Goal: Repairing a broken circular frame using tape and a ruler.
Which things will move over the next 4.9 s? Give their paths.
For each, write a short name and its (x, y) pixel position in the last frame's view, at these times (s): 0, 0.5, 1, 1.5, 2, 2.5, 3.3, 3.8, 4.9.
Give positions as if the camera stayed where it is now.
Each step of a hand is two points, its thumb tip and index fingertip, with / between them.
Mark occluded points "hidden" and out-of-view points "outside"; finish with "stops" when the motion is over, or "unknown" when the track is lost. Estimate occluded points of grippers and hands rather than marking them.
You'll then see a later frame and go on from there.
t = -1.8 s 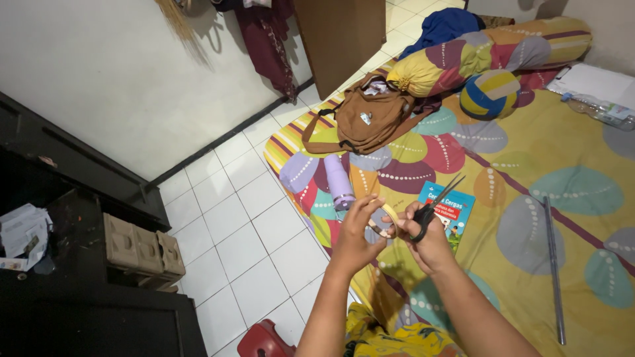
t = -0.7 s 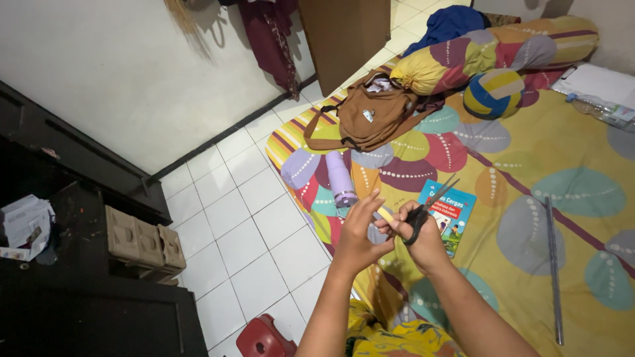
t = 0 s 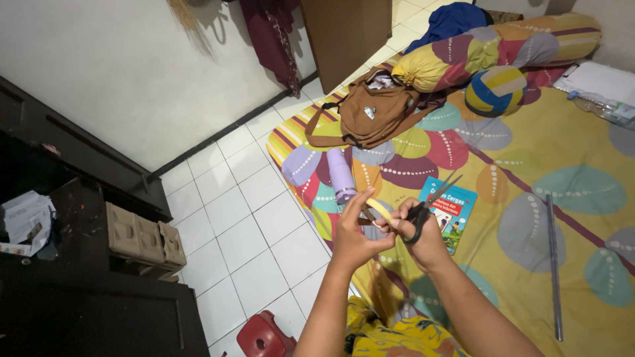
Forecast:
yellowish tape roll: (377, 217) (384, 219) (380, 219) (376, 217) (385, 218) (381, 217) (392, 238) (395, 214) (389, 217)
left hand: (392, 235)/(372, 189) (391, 237)/(383, 194) (392, 237)/(376, 190) (394, 233)/(375, 191) (389, 238)/(387, 197) (381, 230)/(373, 194) (393, 262)/(399, 209) (387, 226)/(387, 221) (384, 233)/(382, 231)
right hand: (394, 222)/(404, 216) (397, 219)/(405, 216) (397, 224)/(407, 219) (396, 224)/(404, 218) (397, 216)/(408, 215) (395, 223)/(406, 217) (397, 214)/(411, 213) (398, 210)/(414, 213) (408, 207)/(397, 208)

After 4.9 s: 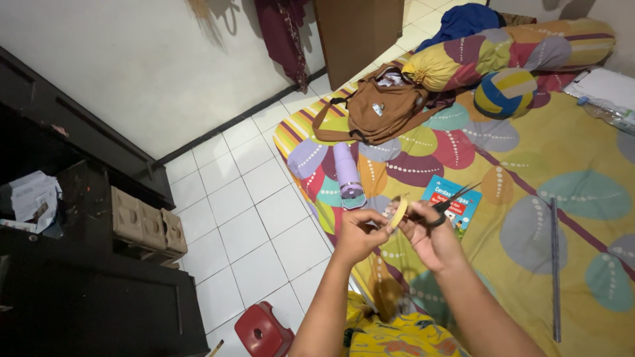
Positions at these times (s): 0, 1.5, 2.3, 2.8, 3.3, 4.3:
right hand: (417, 203)/(405, 204) (407, 212)/(422, 212) (409, 206)/(423, 216) stops

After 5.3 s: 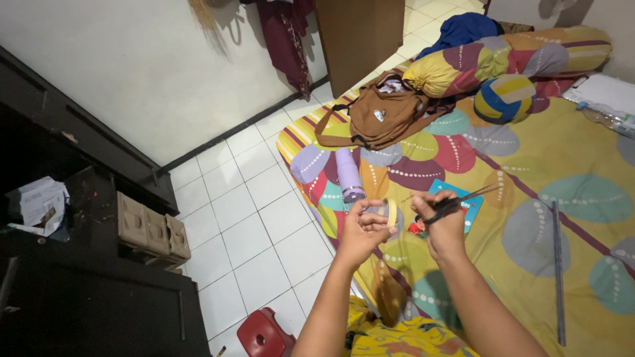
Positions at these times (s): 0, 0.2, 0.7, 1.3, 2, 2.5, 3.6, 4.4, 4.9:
yellowish tape roll: (390, 216) (385, 218) (381, 219) (391, 221) (392, 220) (394, 223) (383, 266) (382, 243) (382, 235)
black-handled scissors: (451, 204) (428, 212) (413, 223) (419, 220) (428, 221) (422, 226) (392, 235) (370, 213) (362, 217)
left hand: (393, 229)/(381, 204) (393, 227)/(373, 202) (395, 231)/(371, 198) (396, 232)/(381, 200) (395, 225)/(389, 203) (400, 232)/(391, 212) (380, 262)/(381, 268) (369, 233)/(372, 234) (367, 225)/(364, 222)
right hand: (419, 201)/(436, 199) (397, 217)/(415, 210) (395, 215)/(408, 215) (400, 217)/(415, 213) (404, 220)/(420, 211) (402, 220)/(416, 215) (377, 243)/(389, 232) (368, 218)/(366, 208) (367, 216)/(364, 211)

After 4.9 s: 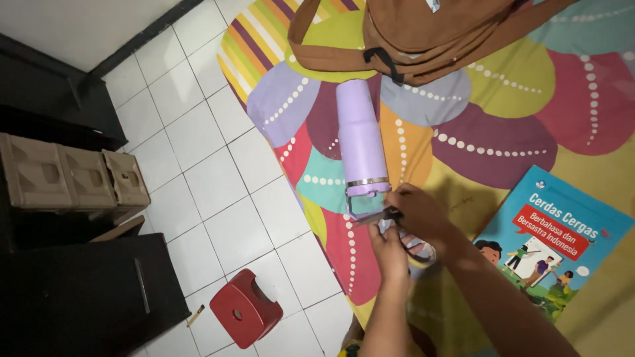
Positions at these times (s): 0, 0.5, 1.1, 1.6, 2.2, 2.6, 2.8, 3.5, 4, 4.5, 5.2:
yellowish tape roll: (417, 248) (416, 250) (417, 249) (416, 248) (413, 252) (411, 249) (412, 250) (419, 252) (415, 254) (402, 263) (398, 270)
black-handled scissors: (385, 214) (394, 220) (406, 197) (411, 195) (410, 198) (420, 196) (443, 221) (419, 227) (420, 222) (407, 220) (396, 220)
left hand: (393, 227)/(388, 218) (394, 229)/(388, 207) (394, 228)/(383, 208) (394, 223)/(391, 205) (393, 225)/(392, 207) (387, 227)/(377, 222) (387, 228)/(394, 226) (395, 228)/(400, 231) (392, 229)/(397, 230) (387, 246)/(394, 238) (383, 243)/(393, 241)
right hand: (395, 213)/(389, 203) (399, 219)/(390, 201) (393, 205)/(405, 204) (397, 204)/(404, 200) (397, 208)/(403, 202) (427, 216)/(424, 210) (447, 248)/(461, 238) (430, 241)/(456, 232) (443, 231)/(458, 229) (390, 237)/(399, 225) (389, 229)/(388, 214)

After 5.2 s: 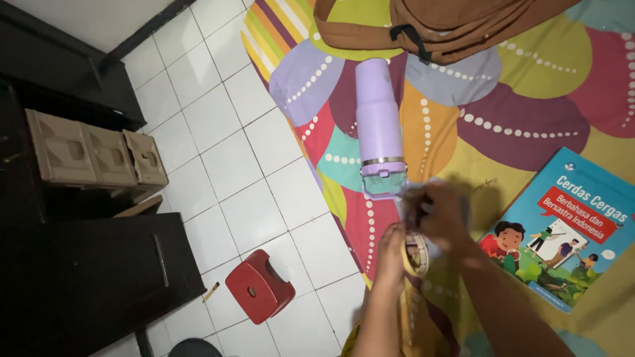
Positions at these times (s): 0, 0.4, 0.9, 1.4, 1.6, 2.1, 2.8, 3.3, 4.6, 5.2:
yellowish tape roll: (415, 254) (413, 242) (412, 240) (411, 238) (409, 237) (408, 235) (410, 238) (406, 245) (405, 261) (414, 260)
black-handled scissors: (415, 203) (397, 204) (394, 203) (395, 207) (405, 216) (438, 225) (426, 217) (445, 224) (427, 234) (434, 237)
left hand: (401, 226)/(410, 226) (398, 212)/(391, 196) (394, 212)/(398, 204) (395, 212)/(399, 202) (397, 211)/(401, 204) (395, 215)/(395, 210) (387, 214)/(401, 216) (385, 226)/(398, 226) (401, 241)/(401, 231) (411, 237)/(401, 220)
right hand: (408, 213)/(407, 197) (403, 211)/(399, 196) (398, 206)/(397, 196) (403, 209)/(395, 192) (413, 216)/(398, 196) (444, 246)/(458, 241) (427, 239)/(449, 227) (441, 233)/(434, 236) (407, 235)/(418, 226) (416, 236)/(428, 230)

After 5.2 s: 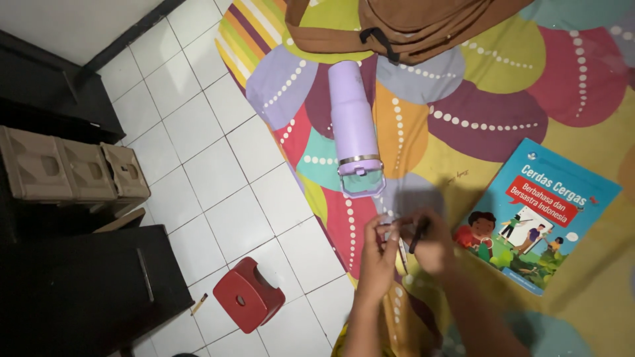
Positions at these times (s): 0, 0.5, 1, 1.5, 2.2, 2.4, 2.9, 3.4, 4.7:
yellowish tape roll: (400, 254) (389, 252) (382, 230) hidden hidden hidden (380, 231) (384, 232) (382, 242)
black-handled scissors: (420, 230) (410, 228) (383, 199) (377, 192) (379, 194) (395, 201) (423, 228) (417, 221) (420, 215)
left hand: (396, 231)/(386, 216) (385, 238)/(388, 224) (376, 208)/(379, 200) (375, 205)/(374, 196) (376, 203)/(383, 204) (376, 201)/(376, 193) (377, 208)/(363, 196) (368, 213)/(376, 214) (371, 226)/(379, 218)
right hand: (402, 231)/(414, 224) (394, 225)/(406, 223) (386, 205)/(389, 189) (380, 199)/(382, 186) (389, 205)/(384, 187) (399, 208)/(393, 188) (409, 244)/(429, 236) (420, 243)/(428, 235) (398, 224)/(405, 212)

